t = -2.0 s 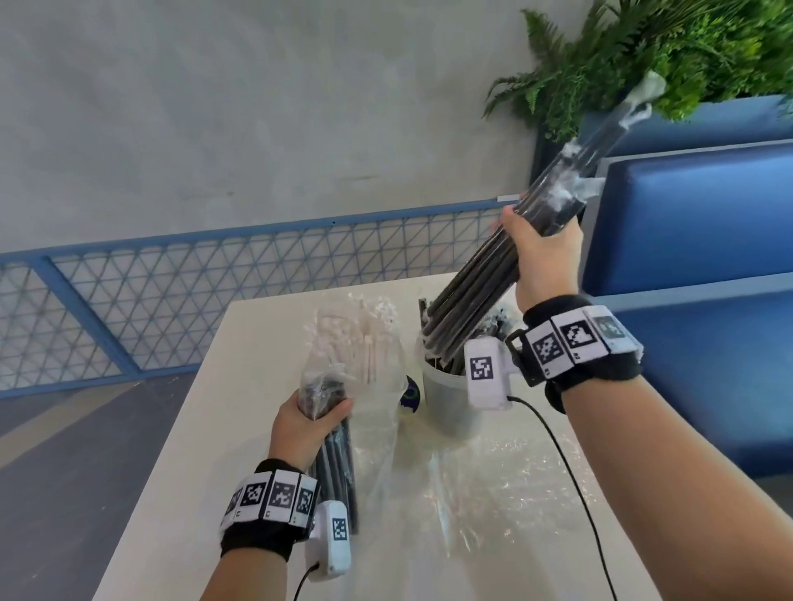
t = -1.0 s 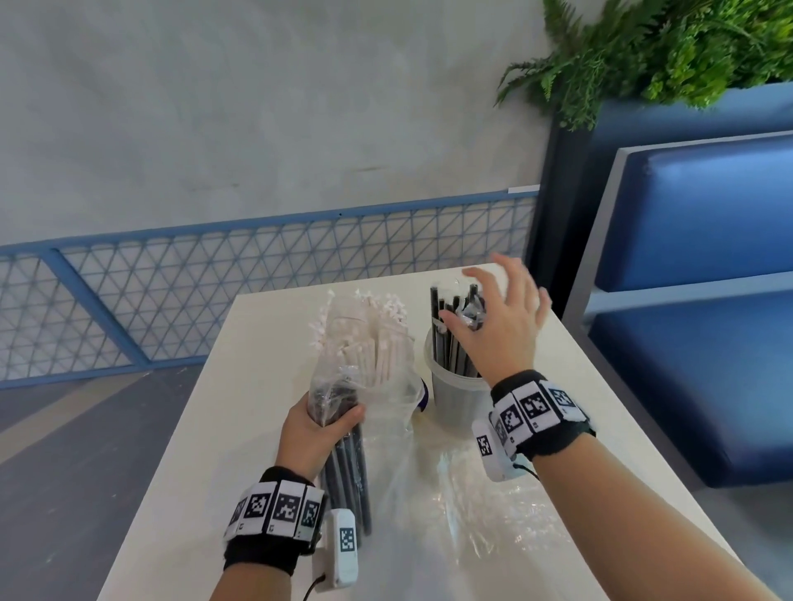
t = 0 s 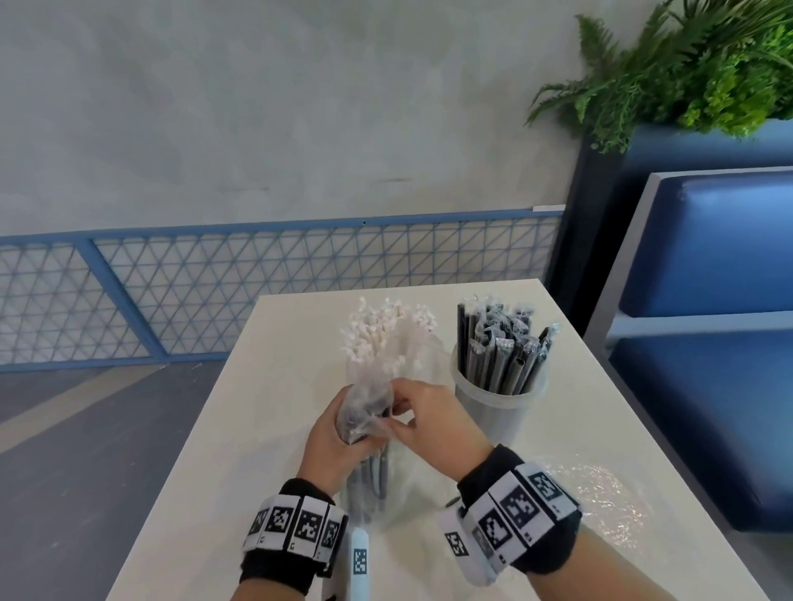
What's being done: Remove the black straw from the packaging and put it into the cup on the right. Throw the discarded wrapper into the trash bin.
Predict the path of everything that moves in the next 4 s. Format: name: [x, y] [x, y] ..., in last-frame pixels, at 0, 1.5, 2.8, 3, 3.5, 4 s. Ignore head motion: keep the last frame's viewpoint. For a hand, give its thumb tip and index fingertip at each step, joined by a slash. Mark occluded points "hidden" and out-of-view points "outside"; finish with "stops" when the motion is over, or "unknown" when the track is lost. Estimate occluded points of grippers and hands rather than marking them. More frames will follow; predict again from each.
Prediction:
bundle of wrapped black straws: [367, 456] [481, 345] [482, 342] [477, 349] hidden hidden
clear plastic straw bag: [378, 409] [404, 428] [388, 415] [386, 416] [399, 388] [485, 468]
left hand: [399, 439]/[379, 390] [410, 432]/[395, 419] [374, 408]/[375, 412] [374, 406]/[376, 410] [374, 386]/[392, 393] [433, 435]/[355, 405]
right hand: [375, 414]/[377, 394] [493, 291]/[494, 294] [470, 326]/[504, 282] [477, 335]/[470, 309] [494, 439]/[495, 412] [582, 469]/[572, 447]

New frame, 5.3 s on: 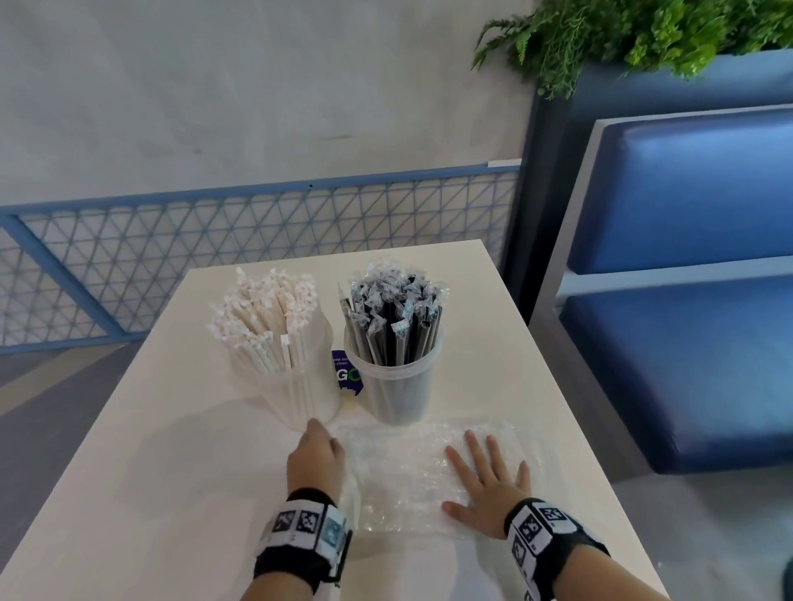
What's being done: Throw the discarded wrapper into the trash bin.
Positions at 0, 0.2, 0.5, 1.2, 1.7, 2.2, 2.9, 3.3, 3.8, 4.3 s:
clear plastic straw bag: [415, 477] [424, 476] [414, 482] [414, 484] [401, 502] [400, 501] [393, 516] [393, 516] [393, 516] [408, 512]
large bunch of wrapped black straws: [393, 322] [393, 322] [393, 322] [393, 322] [393, 322] [393, 322] [390, 313] [389, 281] [389, 313] [388, 313]
left hand: [333, 440]/[330, 446] [431, 477]/[420, 420] [424, 568]/[411, 461] [381, 559]/[373, 465] [391, 422]/[360, 392] [358, 482]/[360, 433] [408, 363]/[354, 286] [395, 297]/[356, 243] [395, 330]/[342, 256] [384, 488]/[383, 439]
right hand: [444, 506]/[449, 449] [438, 504]/[449, 450] [441, 510]/[449, 450] [463, 519]/[504, 442] [422, 395]/[441, 369] [428, 459]/[430, 417] [381, 339]/[434, 257] [377, 284]/[409, 224] [382, 309]/[415, 247] [415, 487]/[408, 433]

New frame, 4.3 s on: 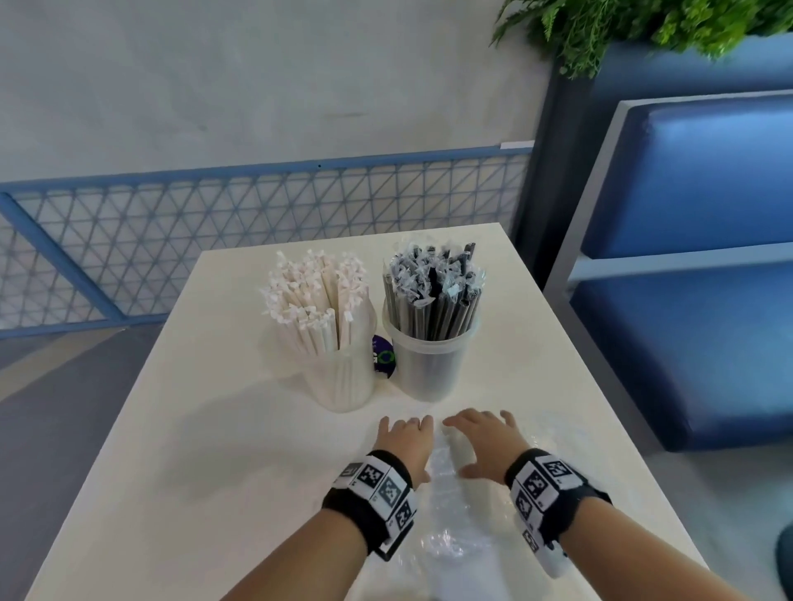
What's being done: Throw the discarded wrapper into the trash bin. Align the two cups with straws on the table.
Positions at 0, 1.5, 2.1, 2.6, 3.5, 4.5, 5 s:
clear plastic straw bag: [456, 489] outside outside hidden hidden hidden hidden
left hand: [427, 467]/[421, 420] [706, 518]/[743, 491] outside unknown
right hand: [457, 466]/[445, 414] [779, 561]/outside outside unknown

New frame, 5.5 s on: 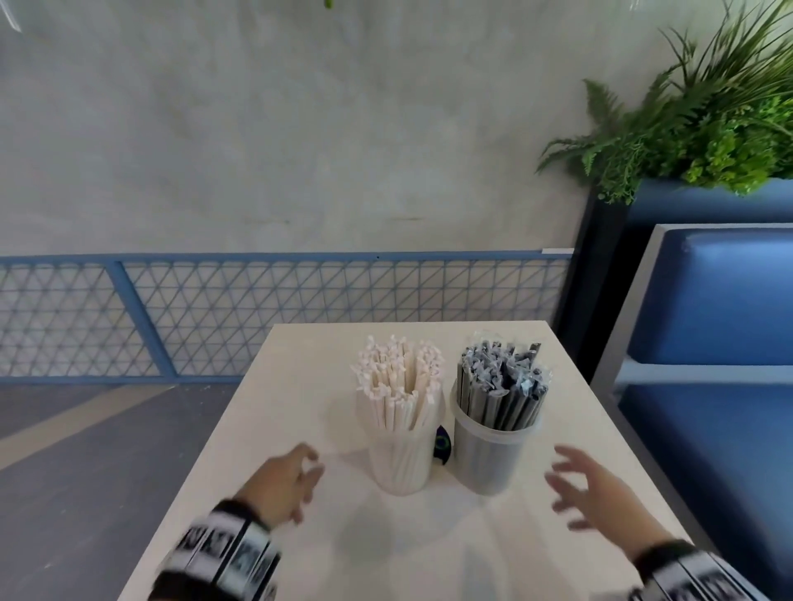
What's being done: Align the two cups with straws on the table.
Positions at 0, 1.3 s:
plastic cup for black straws: [489, 451] [440, 365]
plastic cup of white straws: [399, 419] [374, 350]
large bunch of wrapped black straws: [499, 390] [449, 317]

